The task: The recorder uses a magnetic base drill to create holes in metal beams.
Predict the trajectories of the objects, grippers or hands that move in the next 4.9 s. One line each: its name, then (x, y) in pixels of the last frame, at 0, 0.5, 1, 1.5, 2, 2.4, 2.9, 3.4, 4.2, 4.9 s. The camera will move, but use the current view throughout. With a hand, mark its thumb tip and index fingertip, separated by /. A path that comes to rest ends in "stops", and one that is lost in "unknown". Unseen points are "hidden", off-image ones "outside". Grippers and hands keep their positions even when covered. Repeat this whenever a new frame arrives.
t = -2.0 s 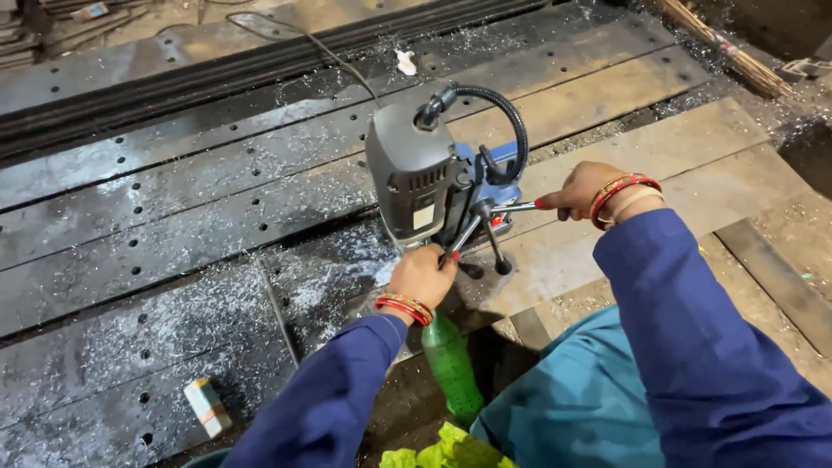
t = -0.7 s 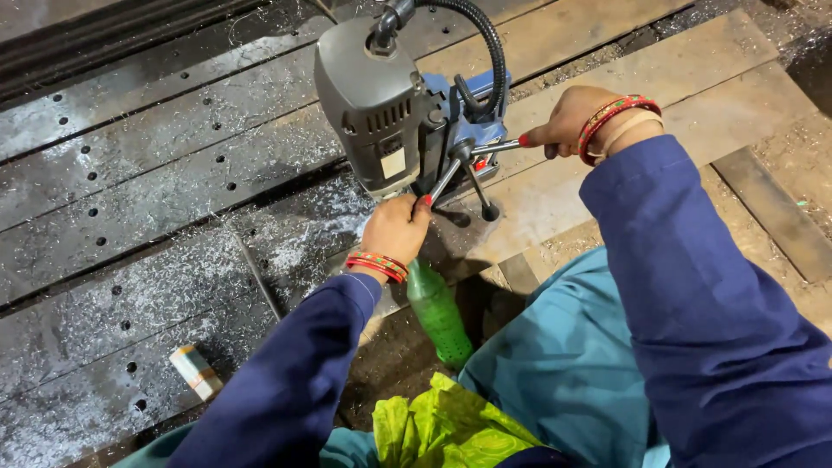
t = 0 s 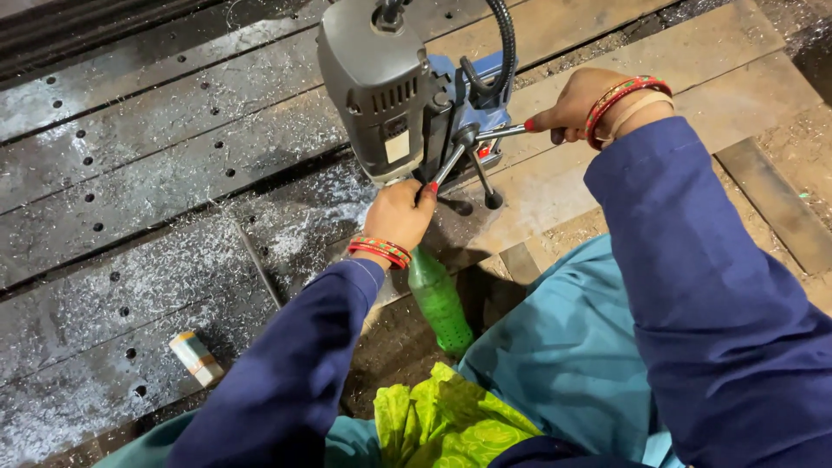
right hand: (528, 126)/(565, 144) (524, 129)/(563, 144) (522, 129)/(563, 142) (527, 128)/(565, 142) (526, 127)/(564, 142) (525, 130)/(564, 140) (543, 67)/(563, 105) (455, 331)/(478, 302) (425, 309)/(456, 293) (428, 311)/(454, 293)

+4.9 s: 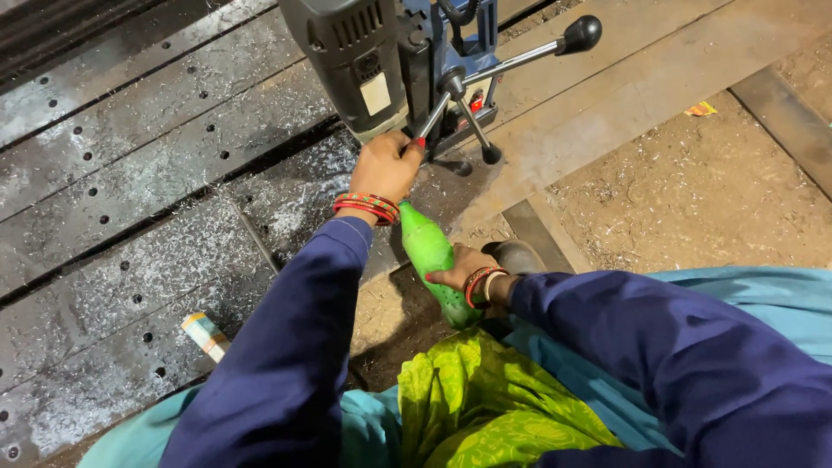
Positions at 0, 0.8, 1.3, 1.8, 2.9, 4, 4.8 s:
left hand: (419, 142)/(413, 155) (419, 142)/(414, 153) (420, 143)/(415, 155) (422, 146)/(416, 155) (414, 143)/(410, 157) (411, 152)/(406, 173) (433, 155)/(409, 176)
right hand: (428, 278)/(455, 260) (427, 277)/(456, 263) (431, 290)/(464, 264) (434, 305)/(451, 269) (612, 85)/(574, 80) outside/(549, 7) (519, 58)/(542, 71)

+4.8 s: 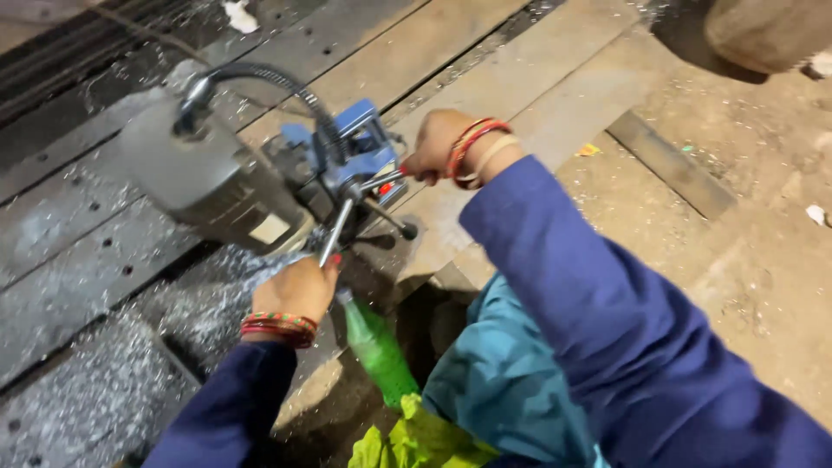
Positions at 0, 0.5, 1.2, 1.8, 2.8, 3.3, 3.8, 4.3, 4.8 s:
left hand: (341, 259)/(322, 279) (336, 260)/(315, 275) (340, 254)/(329, 263) (340, 250)/(328, 271) (336, 249)/(322, 262) (336, 250)/(324, 263) (336, 250)/(325, 266) (335, 248)/(327, 265) (339, 251)/(326, 259)

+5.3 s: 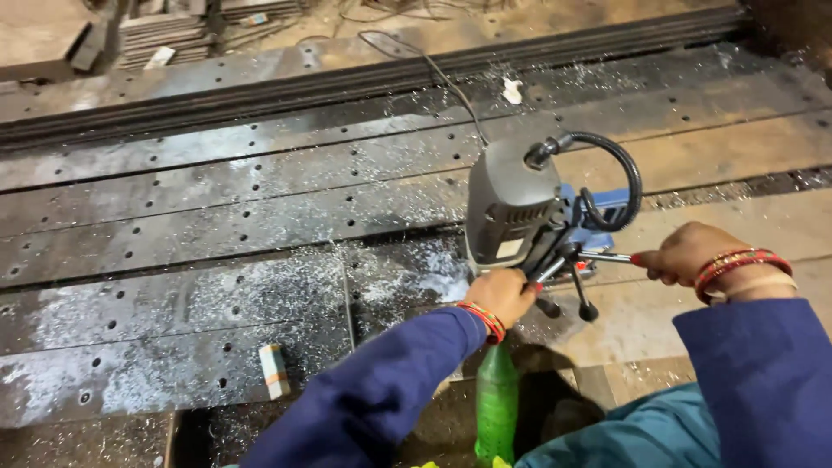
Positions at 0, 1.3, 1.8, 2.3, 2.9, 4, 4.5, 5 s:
green plastic bottle: (497, 404) (497, 404) (497, 404) (488, 383) (459, 365) (446, 353) (436, 339) (404, 318)
left hand: (536, 287)/(519, 290) (531, 286)/(516, 290) (531, 282)/(514, 285) (497, 397)/(450, 372) (470, 407)/(435, 385) (447, 392)/(421, 375) (443, 384)/(410, 356) (400, 352)/(363, 310)

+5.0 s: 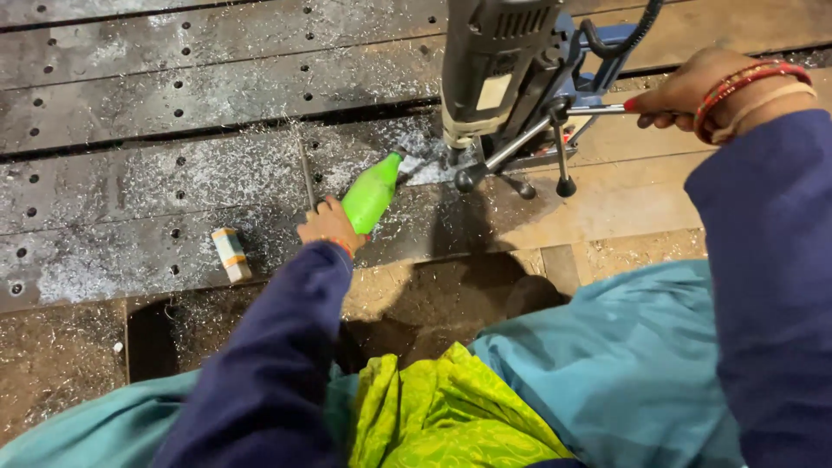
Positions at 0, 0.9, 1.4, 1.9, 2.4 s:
green plastic bottle: (368, 199) (369, 225) stops
left hand: (365, 234)/(322, 190) (172, 209)/(154, 201) (208, 248)/(189, 243) (219, 316)/(205, 315) (295, 247)/(269, 227)
right hand: (628, 107)/(655, 130) (649, 155)/(660, 169) (637, 125)/(655, 134) (644, 131)/(664, 144) (657, 117)/(674, 124)

